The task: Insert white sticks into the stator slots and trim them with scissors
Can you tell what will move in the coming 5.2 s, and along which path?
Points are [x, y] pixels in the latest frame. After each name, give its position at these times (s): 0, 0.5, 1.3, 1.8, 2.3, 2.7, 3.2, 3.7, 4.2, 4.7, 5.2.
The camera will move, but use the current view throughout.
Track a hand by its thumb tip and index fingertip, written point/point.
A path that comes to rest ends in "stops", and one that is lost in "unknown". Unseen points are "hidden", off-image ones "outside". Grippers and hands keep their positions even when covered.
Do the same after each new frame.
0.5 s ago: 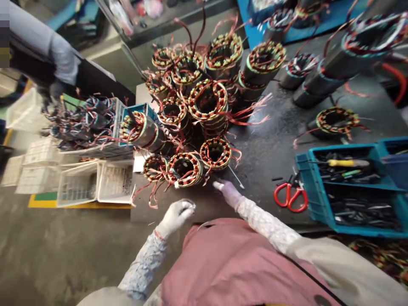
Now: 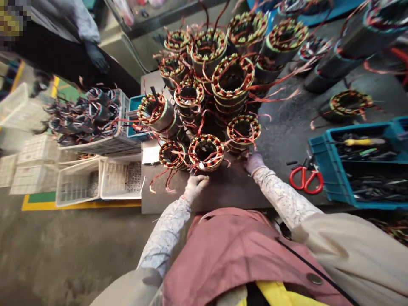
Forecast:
copper-wound stator with white tag: [206, 153] [219, 150] [245, 168] [249, 169] [247, 169] [247, 169] [249, 169] [251, 167] [247, 169] [248, 170] [248, 166]
left hand: [206, 182]/[207, 183] [210, 220]/[211, 226] [250, 182]/[248, 179] [249, 196]/[251, 183] [251, 194]/[259, 180] [249, 192]/[257, 181] [250, 189]/[263, 179] [251, 191]/[265, 181] [250, 191]/[263, 179] [250, 192]/[265, 180] [245, 186]/[266, 176]

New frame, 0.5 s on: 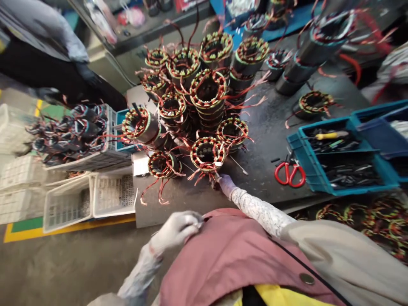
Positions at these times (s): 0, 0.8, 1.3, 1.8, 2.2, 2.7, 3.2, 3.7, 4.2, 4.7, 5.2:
copper-wound stator with white tag: [208, 154] [230, 170] stops
left hand: [201, 224]/[204, 229] [236, 182]/[235, 179] [237, 195]/[238, 183] [238, 193]/[244, 179] [237, 192]/[243, 180] [237, 188]/[247, 178] [238, 191]/[249, 179] [237, 191]/[247, 178] [237, 191]/[249, 178] [232, 187]/[249, 175] [232, 189]/[246, 176]
right hand: [208, 174]/[208, 181] [347, 162]/[339, 160] [349, 157]/[355, 161] [267, 172]/[259, 168] [258, 173]/[249, 169] [346, 165]/[344, 166] [344, 158]/[334, 158] [260, 181]/[254, 183] [255, 183]/[248, 175] [257, 174]/[257, 176] [344, 169]/[353, 173]

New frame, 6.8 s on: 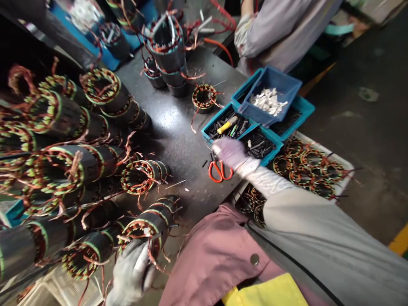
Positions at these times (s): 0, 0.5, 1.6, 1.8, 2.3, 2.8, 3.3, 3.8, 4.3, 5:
copper-wound stator with white tag: [141, 236] [136, 240] [140, 236] [138, 235] [140, 238] [131, 257] [134, 266] [140, 252] [139, 251] [135, 260]
left hand: [150, 260]/[154, 240] [151, 261]/[154, 241] [154, 261]/[156, 240] [154, 262]/[156, 240] [151, 268]/[155, 246] [100, 283]/[109, 258] [133, 259]/[133, 236] [137, 251]/[141, 246] [146, 238]/[148, 240] [138, 278]/[141, 257]
right hand: [205, 150]/[205, 152] [219, 136]/[225, 132] [180, 200]/[180, 199] [179, 200]/[177, 200] [178, 201]/[183, 209] [169, 200]/[170, 197] [159, 229]/[157, 216] [158, 238]/[162, 223] [157, 239]/[164, 227] [158, 238]/[161, 225]

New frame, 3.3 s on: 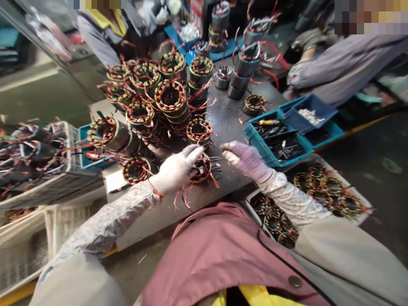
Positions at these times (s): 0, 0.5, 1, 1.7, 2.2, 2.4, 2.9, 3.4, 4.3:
left hand: [195, 165]/[205, 147] [200, 161]/[197, 164] [203, 160]/[202, 164] [208, 166]/[206, 162] [205, 173]/[207, 171] [203, 171]/[201, 169] [203, 184]/[203, 172] [201, 183]/[196, 176] [208, 182]/[204, 178]
right hand: [221, 152]/[216, 148] [212, 163]/[212, 161] [213, 163]/[213, 163] [212, 164]/[210, 162] [211, 163]/[209, 161] [210, 164]/[208, 162] [209, 171]/[203, 164] [209, 171]/[203, 165] [169, 154]/[170, 158]

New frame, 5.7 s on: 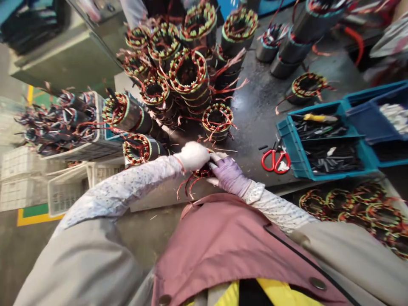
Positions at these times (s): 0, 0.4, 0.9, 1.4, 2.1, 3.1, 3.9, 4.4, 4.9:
copper-wound stator: [201, 165] [201, 163] [197, 161] [200, 164] [139, 149] stops
left hand: [208, 159]/[205, 162] [199, 174]/[205, 168] [204, 172]/[199, 175] [206, 183]/[208, 179] [195, 141]/[195, 140] [211, 162]/[208, 163] [211, 167]/[211, 177] [211, 180]/[209, 177] [192, 141]/[191, 140]
right hand: [208, 180]/[207, 164] [207, 178]/[206, 165] [201, 180]/[204, 165] [197, 149]/[195, 153] [205, 160]/[208, 157] [214, 175]/[209, 161] [213, 173]/[208, 161] [187, 152]/[187, 152] [215, 163]/[212, 159]

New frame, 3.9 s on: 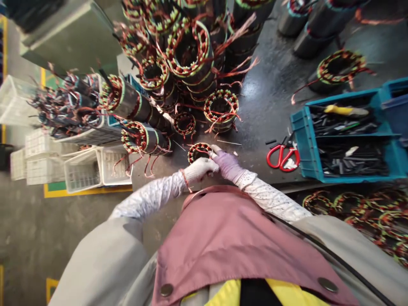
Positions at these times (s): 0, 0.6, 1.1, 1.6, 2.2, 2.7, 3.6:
left hand: [209, 159]/[209, 169] [209, 172]/[208, 169] [192, 131]/[191, 129] [191, 153]/[192, 153] [205, 150]/[207, 148] [200, 151]/[202, 145] [207, 151]/[204, 159]
right hand: [211, 165]/[208, 152] [185, 142]/[187, 142] [214, 155]/[212, 151] unknown

